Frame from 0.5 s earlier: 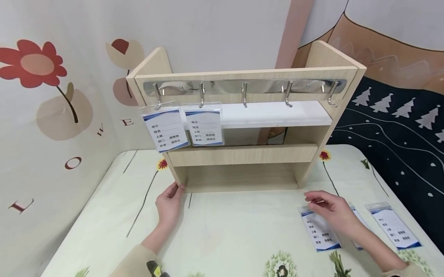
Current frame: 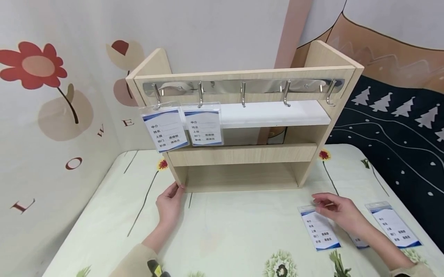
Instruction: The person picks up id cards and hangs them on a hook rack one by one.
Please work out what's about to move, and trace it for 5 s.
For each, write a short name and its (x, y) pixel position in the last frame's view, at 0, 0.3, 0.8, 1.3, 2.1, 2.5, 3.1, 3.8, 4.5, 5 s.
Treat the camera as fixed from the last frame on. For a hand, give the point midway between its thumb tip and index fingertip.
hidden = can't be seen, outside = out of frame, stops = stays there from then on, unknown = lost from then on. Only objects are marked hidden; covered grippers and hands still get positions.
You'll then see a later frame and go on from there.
blue and white ID card: (320, 229) (320, 229) (319, 228) (319, 228) (319, 228) (319, 228) (319, 229) (318, 232) (311, 224) (307, 217)
right hand: (309, 203) (309, 208) (306, 208) (308, 210) (309, 210) (309, 209) (310, 212) (309, 215) (307, 205) (307, 198)

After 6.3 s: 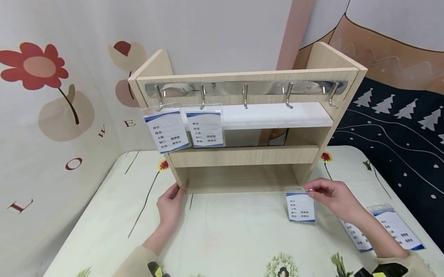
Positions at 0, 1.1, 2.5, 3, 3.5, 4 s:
blue and white ID card: (300, 205) (302, 194) (291, 180) (287, 174) (281, 168) (271, 159)
right hand: (301, 191) (305, 179) (297, 168) (293, 161) (288, 156) (278, 146)

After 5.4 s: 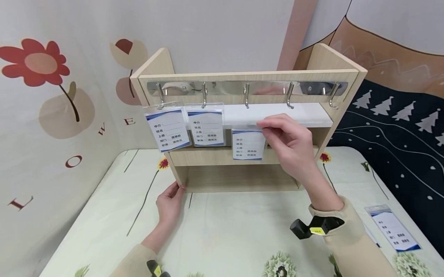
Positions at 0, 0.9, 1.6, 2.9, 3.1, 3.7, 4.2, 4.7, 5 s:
blue and white ID card: (248, 143) (243, 126) (247, 131) (247, 138) (247, 138) (245, 129) (245, 126) stops
right hand: (256, 129) (252, 111) (250, 110) (250, 110) (250, 111) (249, 110) (259, 119) (269, 147) (284, 164)

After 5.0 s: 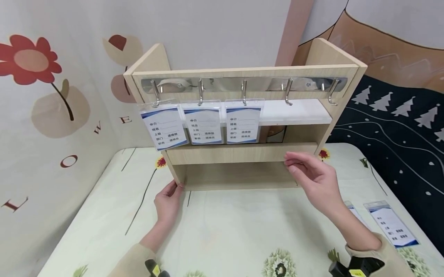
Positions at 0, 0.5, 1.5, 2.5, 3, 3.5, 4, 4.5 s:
blue and white ID card: (357, 216) (357, 216) (357, 216) (359, 228) stops
right hand: (284, 162) (314, 170) (342, 191) (340, 204) stops

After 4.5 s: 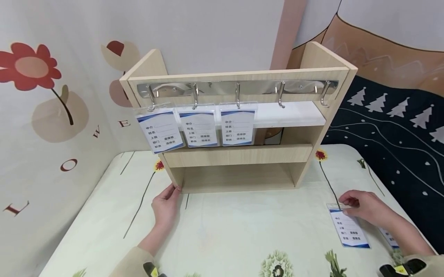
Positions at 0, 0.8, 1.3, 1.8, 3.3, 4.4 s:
blue and white ID card: (348, 226) (346, 225) (345, 225) (344, 225) (336, 222) (320, 207)
right hand: (336, 206) (338, 205) (338, 207) (339, 207) (330, 202) (321, 189)

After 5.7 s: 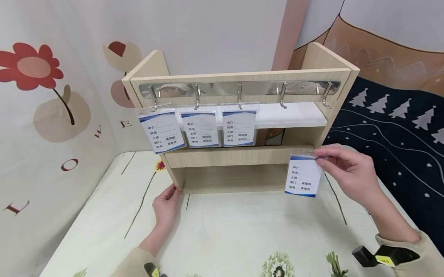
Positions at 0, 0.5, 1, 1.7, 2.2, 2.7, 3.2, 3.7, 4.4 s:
blue and white ID card: (304, 175) (290, 158) (283, 143) (281, 131) (280, 135) (279, 136) (277, 135) (275, 132) (274, 128)
right hand: (311, 159) (298, 144) (292, 126) (290, 111) stops

